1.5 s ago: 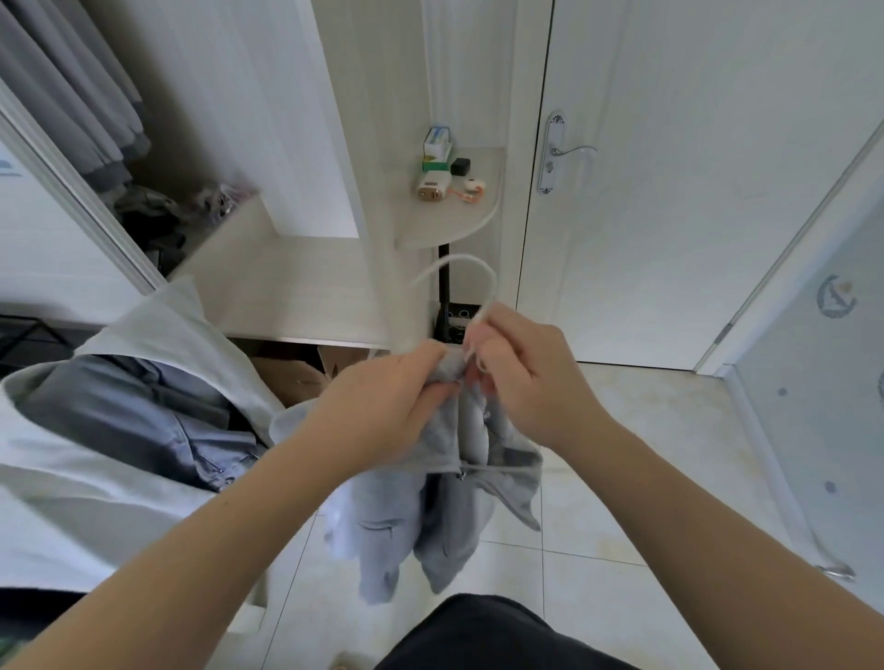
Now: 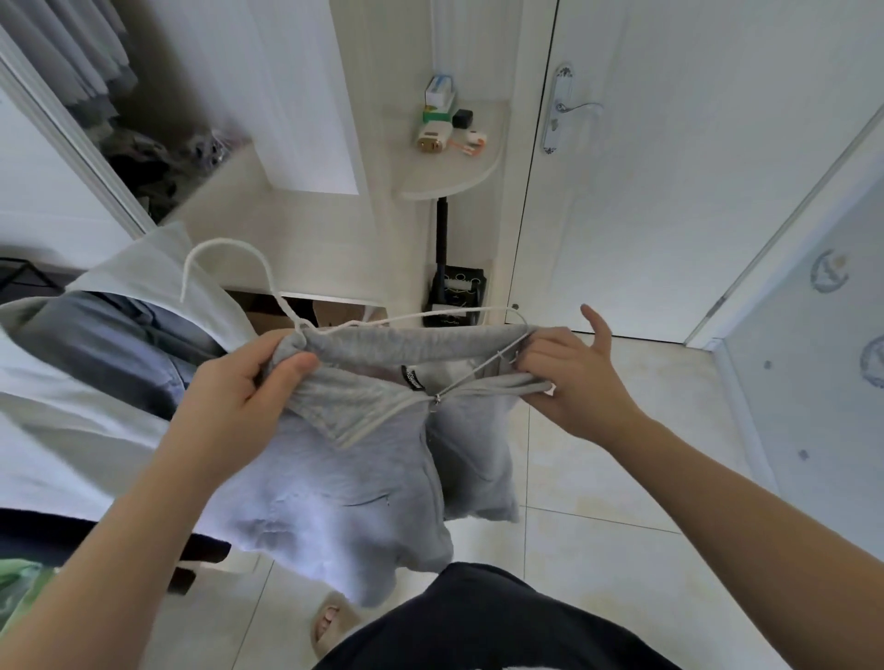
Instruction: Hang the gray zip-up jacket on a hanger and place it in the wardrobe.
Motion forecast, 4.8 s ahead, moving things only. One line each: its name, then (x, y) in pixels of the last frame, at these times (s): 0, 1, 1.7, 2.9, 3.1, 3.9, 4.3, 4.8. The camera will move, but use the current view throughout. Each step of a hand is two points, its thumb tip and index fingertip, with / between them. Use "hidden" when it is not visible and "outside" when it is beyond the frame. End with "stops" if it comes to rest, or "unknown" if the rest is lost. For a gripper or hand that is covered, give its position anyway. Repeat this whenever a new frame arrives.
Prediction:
gray zip-up jacket: (380, 463) (411, 442) (408, 441) (432, 448) (429, 445) (421, 412) (414, 408) (455, 436)
white clothes hanger: (307, 329) (389, 318) (387, 291) (441, 358) (451, 340) (389, 250) (372, 235) (376, 312)
left hand: (308, 356)/(316, 376) (379, 340)/(376, 354) (380, 310)/(384, 318) (333, 280)/(351, 267) (365, 305)/(383, 289) (311, 286)/(314, 306) (297, 282)/(311, 309) (324, 335)/(341, 367)
right hand: (519, 380)/(528, 383) (483, 324)/(468, 301) (448, 292)/(449, 307) (418, 361)/(425, 390) (434, 342)/(434, 370) (532, 336)/(549, 352) (535, 278)/(538, 309) (539, 289)/(578, 326)

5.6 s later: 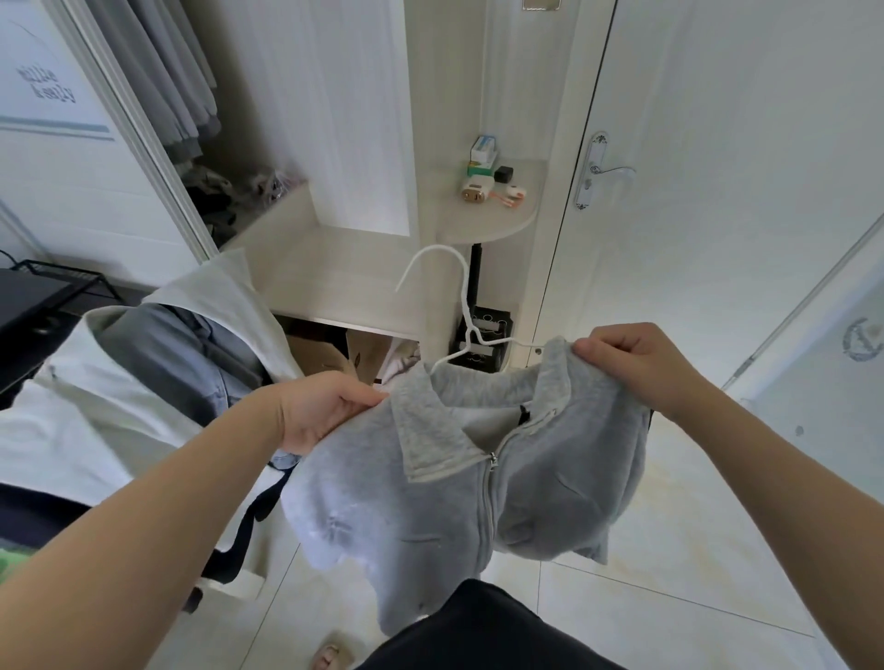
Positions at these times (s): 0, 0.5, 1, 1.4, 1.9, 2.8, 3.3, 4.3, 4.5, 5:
gray zip-up jacket: (477, 483) (478, 495) (476, 497) (472, 492) (476, 469) (461, 466) (461, 440) (433, 436) (440, 444) (456, 437)
white clothes hanger: (474, 340) (479, 344) (484, 337) (483, 343) (489, 310) (474, 292) (438, 284) (463, 232) (472, 231) (488, 266)
left hand: (392, 405)/(411, 427) (399, 451)/(426, 451) (409, 426)/(428, 433) (401, 383)/(408, 404) (384, 401)/(360, 396) (357, 373)/(344, 371) (362, 321)/(363, 327) (363, 252)/(380, 244) (307, 301)/(326, 259) (278, 285)/(303, 271)
right hand: (574, 343)/(609, 373) (574, 341)/(609, 369) (584, 342)/(612, 374) (578, 358)/(600, 386) (589, 331)/(611, 364) (583, 332)/(603, 372) (569, 290)/(588, 322) (508, 284)/(499, 288) (518, 278)/(514, 289) (536, 301)/(521, 314)

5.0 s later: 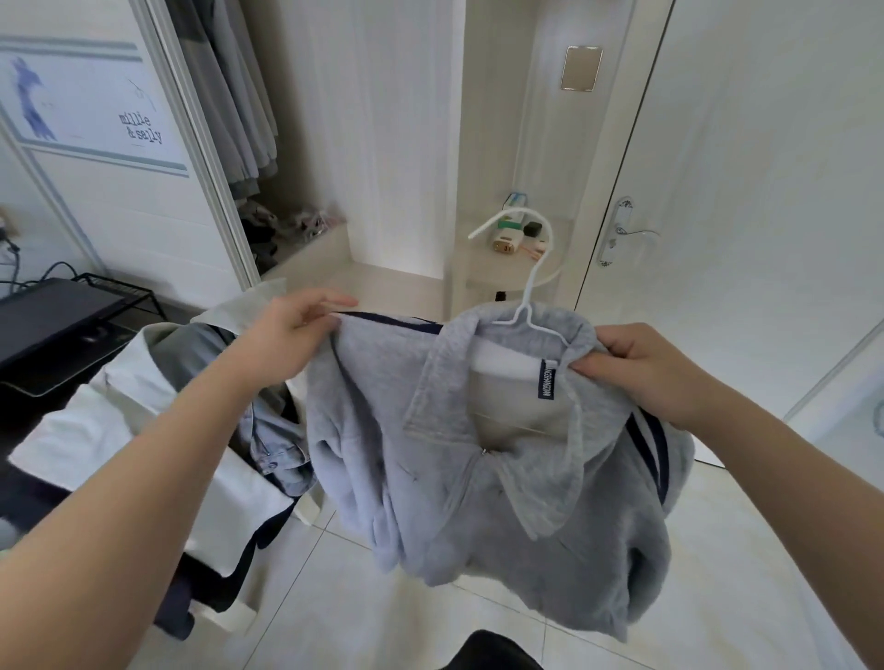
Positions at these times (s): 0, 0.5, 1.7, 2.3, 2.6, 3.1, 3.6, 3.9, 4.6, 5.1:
gray zip-up jacket: (483, 477) (472, 458) (326, 184) (286, 21) outside outside outside outside outside outside
white clothes hanger: (525, 318) (505, 286) outside outside outside outside outside outside outside outside
left hand: (329, 318)/(353, 307) (393, 315)/(401, 320) (271, 76)/(271, 61) outside outside outside outside outside outside outside
right hand: (570, 354)/(554, 365) (548, 323)/(533, 326) (309, 66)/(300, 59) outside outside outside outside outside outside outside

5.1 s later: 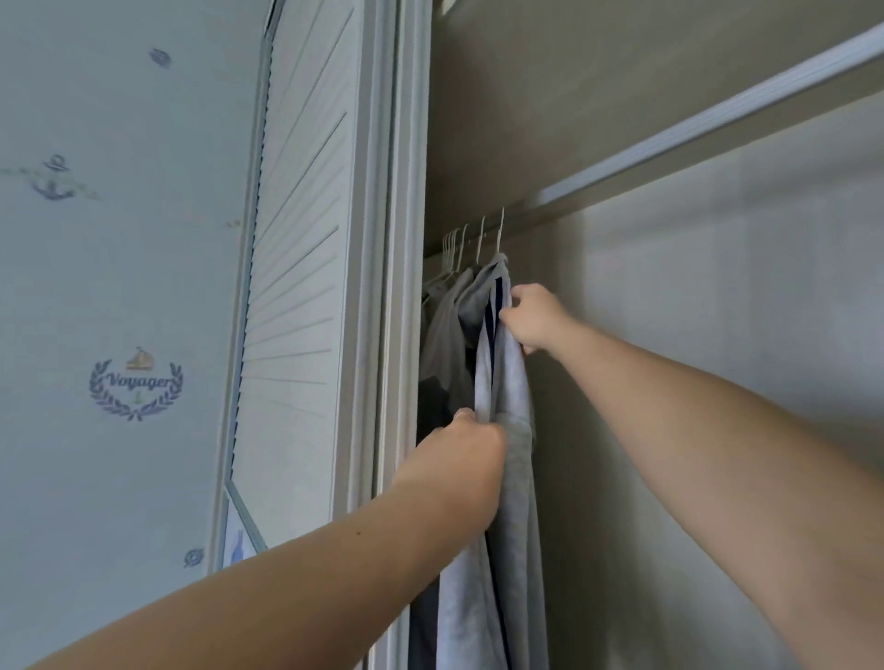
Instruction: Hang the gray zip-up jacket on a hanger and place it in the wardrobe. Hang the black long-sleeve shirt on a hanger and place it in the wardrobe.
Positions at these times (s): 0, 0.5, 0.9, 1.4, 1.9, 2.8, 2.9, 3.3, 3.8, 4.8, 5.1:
gray zip-up jacket: (508, 463) (518, 487) (523, 612) hidden hidden hidden hidden hidden hidden hidden hidden
white clothes hanger: (499, 253) (505, 254) (477, 191) hidden hidden hidden hidden hidden hidden hidden hidden
left hand: (466, 476)/(482, 447) (486, 476)/(492, 454) (140, 572)/(191, 420) unknown
right hand: (509, 312)/(503, 318) (504, 289)/(510, 271) (307, 229)/(344, 157) unknown

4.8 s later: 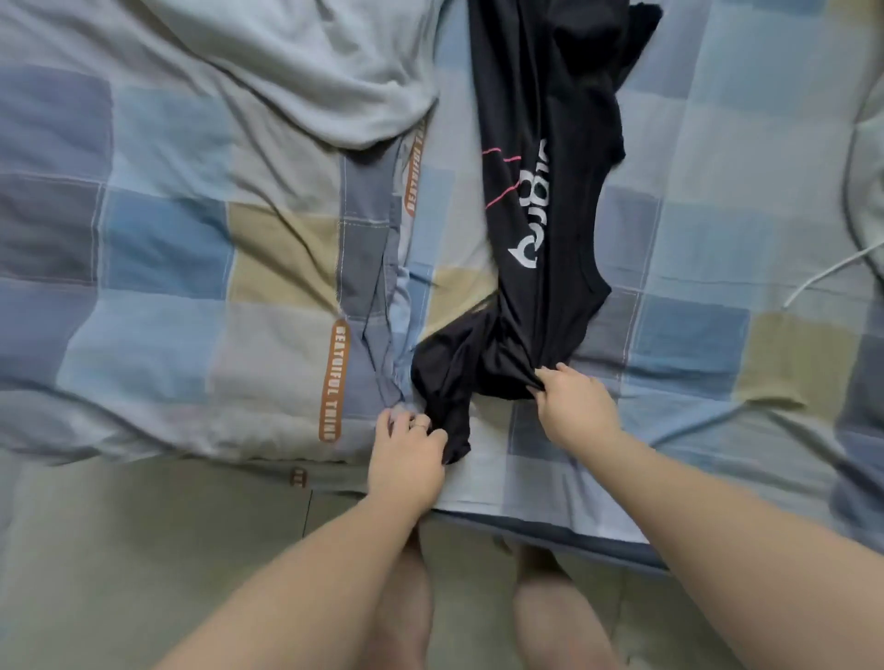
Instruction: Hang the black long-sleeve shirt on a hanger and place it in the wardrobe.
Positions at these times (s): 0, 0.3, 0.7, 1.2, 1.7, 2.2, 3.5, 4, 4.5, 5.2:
black long-sleeve shirt: (546, 221) (536, 274) (529, 261) (530, 304) (512, 348) (500, 365) hidden hidden hidden hidden
left hand: (440, 452)/(440, 441) (479, 430)/(470, 410) (502, 199)/(466, 174) (477, 310)/(468, 308) (446, 336)/(421, 330) (483, 333)/(482, 323) unknown
right hand: (539, 384)/(537, 385) (515, 416)/(517, 396) (540, 208)/(589, 188) (573, 323)/(583, 335) (545, 320)/(551, 294) (483, 250)/(483, 262) unknown

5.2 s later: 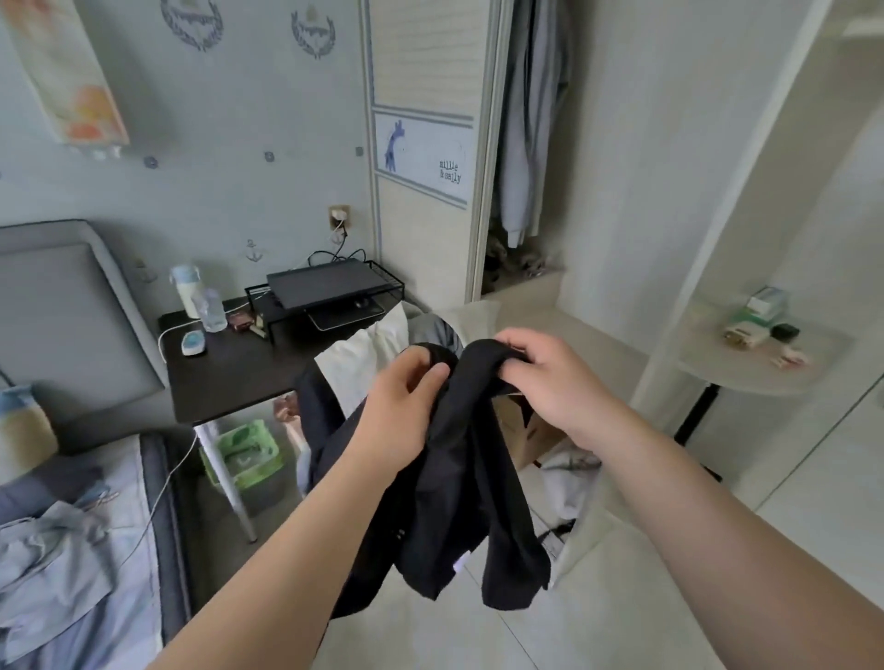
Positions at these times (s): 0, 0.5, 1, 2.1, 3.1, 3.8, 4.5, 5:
black long-sleeve shirt: (449, 477) (584, 405) (588, 411) (551, 424) (559, 417) (557, 429) (600, 448) (581, 455)
left hand: (442, 362)/(428, 389) (564, 307)/(571, 313) (561, 291)/(542, 296) (525, 341)/(526, 346) (524, 351)/(539, 348) (514, 348)/(521, 355) (573, 403)/(569, 418) (556, 346)/(556, 379)
right hand: (497, 367)/(474, 367) (577, 365)/(563, 327) (592, 372)/(602, 395) (580, 391)/(574, 385) (618, 377)/(619, 369) (572, 407)/(571, 417) (603, 356)/(590, 364) (593, 422)/(580, 407)

